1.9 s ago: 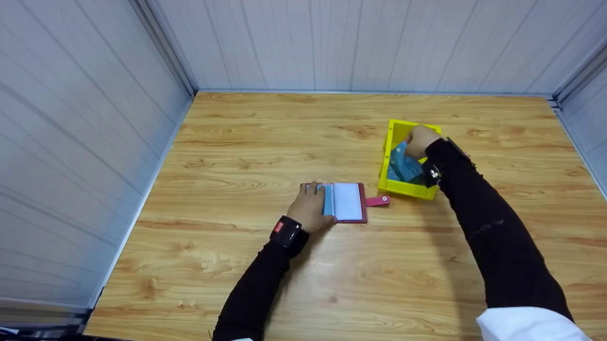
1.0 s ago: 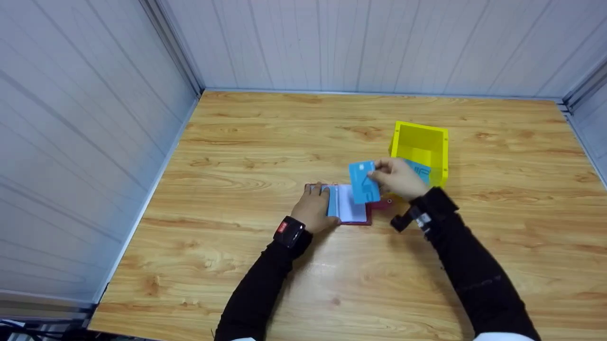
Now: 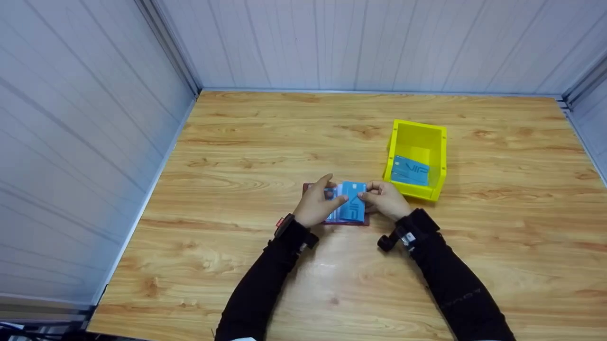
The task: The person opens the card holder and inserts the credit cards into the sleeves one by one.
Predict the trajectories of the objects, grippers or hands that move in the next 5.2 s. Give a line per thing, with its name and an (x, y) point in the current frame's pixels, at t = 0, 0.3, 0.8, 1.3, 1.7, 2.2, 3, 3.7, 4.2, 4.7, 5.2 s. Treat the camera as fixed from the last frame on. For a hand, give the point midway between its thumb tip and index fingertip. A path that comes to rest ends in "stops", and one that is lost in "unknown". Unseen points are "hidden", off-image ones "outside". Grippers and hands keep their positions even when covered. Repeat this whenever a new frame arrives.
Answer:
blue VIP credit card: (353, 201) (354, 200) (343, 196) (326, 193) (326, 199) (328, 200) (333, 203) (347, 204) stops
left hand: (336, 183) (344, 189) (333, 189) (316, 181) (316, 186) (319, 188) (325, 191) (334, 193) (337, 199) stops

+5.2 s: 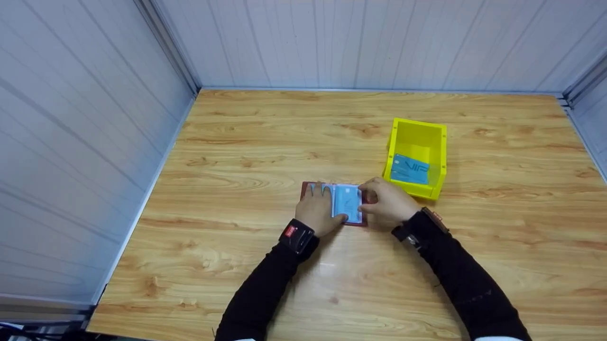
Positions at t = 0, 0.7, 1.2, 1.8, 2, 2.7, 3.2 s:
blue VIP credit card: (410, 170) (410, 170) (410, 170) (410, 170) (410, 170) (409, 167) (416, 156)
right hand: (356, 196) (400, 134) (398, 154) (404, 164) (404, 166) (402, 160) (417, 144)

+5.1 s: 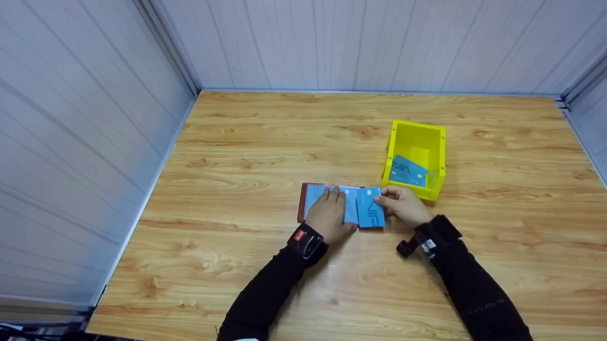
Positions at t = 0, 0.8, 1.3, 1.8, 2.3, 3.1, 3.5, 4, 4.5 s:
blue VIP credit card: (349, 206) (350, 203) (332, 200) (321, 201) (323, 202) (321, 203) (321, 203) hidden hidden
blue VIP credit card: (370, 207) (372, 207) (372, 208) (364, 207) (351, 204) (340, 203) (337, 203) (331, 203) (325, 201)
left hand: (346, 206) (350, 200) (330, 187) (314, 188) stops
right hand: (372, 198) (373, 197) (372, 197) (368, 198) (357, 194) (344, 195) (343, 197) (339, 199) (336, 198)

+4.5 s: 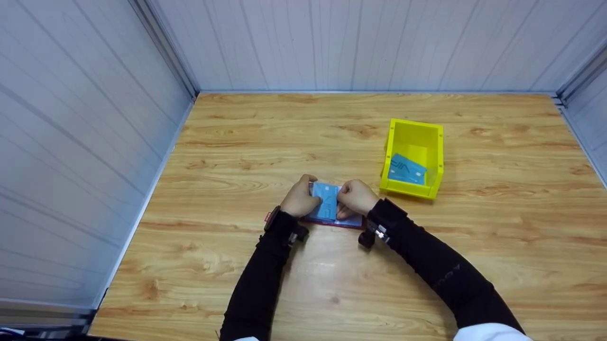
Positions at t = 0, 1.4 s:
left hand: (315, 188) (331, 199)
right hand: (335, 197) (345, 187)

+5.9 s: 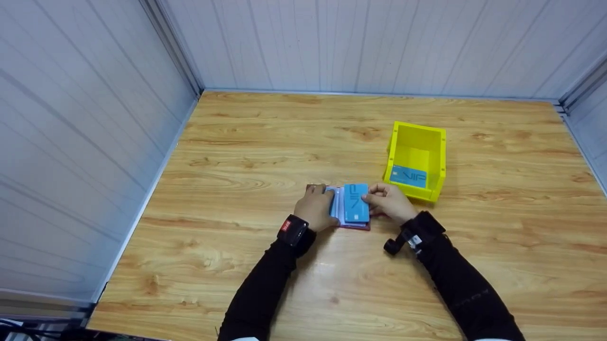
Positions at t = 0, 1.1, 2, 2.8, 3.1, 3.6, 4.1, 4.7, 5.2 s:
blue VIP credit card: (357, 203) (358, 203) (334, 193) (330, 202) (332, 202) (334, 205) (342, 206) (350, 207) (351, 207)
left hand: (333, 206) (348, 190) (324, 180) (321, 187) (322, 189) (324, 191) (332, 193) (337, 195) (341, 193)

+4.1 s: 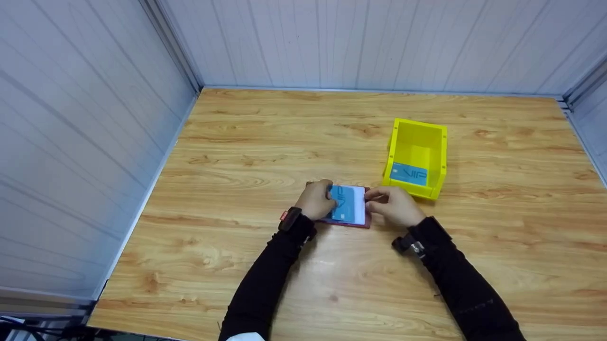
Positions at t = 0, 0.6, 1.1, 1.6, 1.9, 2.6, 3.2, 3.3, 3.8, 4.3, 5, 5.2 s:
left hand: (332, 190) (336, 193) (341, 191) (334, 200) stops
right hand: (362, 200) (364, 200) (364, 200) (364, 201) (362, 201) (378, 160) (399, 138) (399, 142) (396, 166) (401, 166) (405, 166) (409, 162)

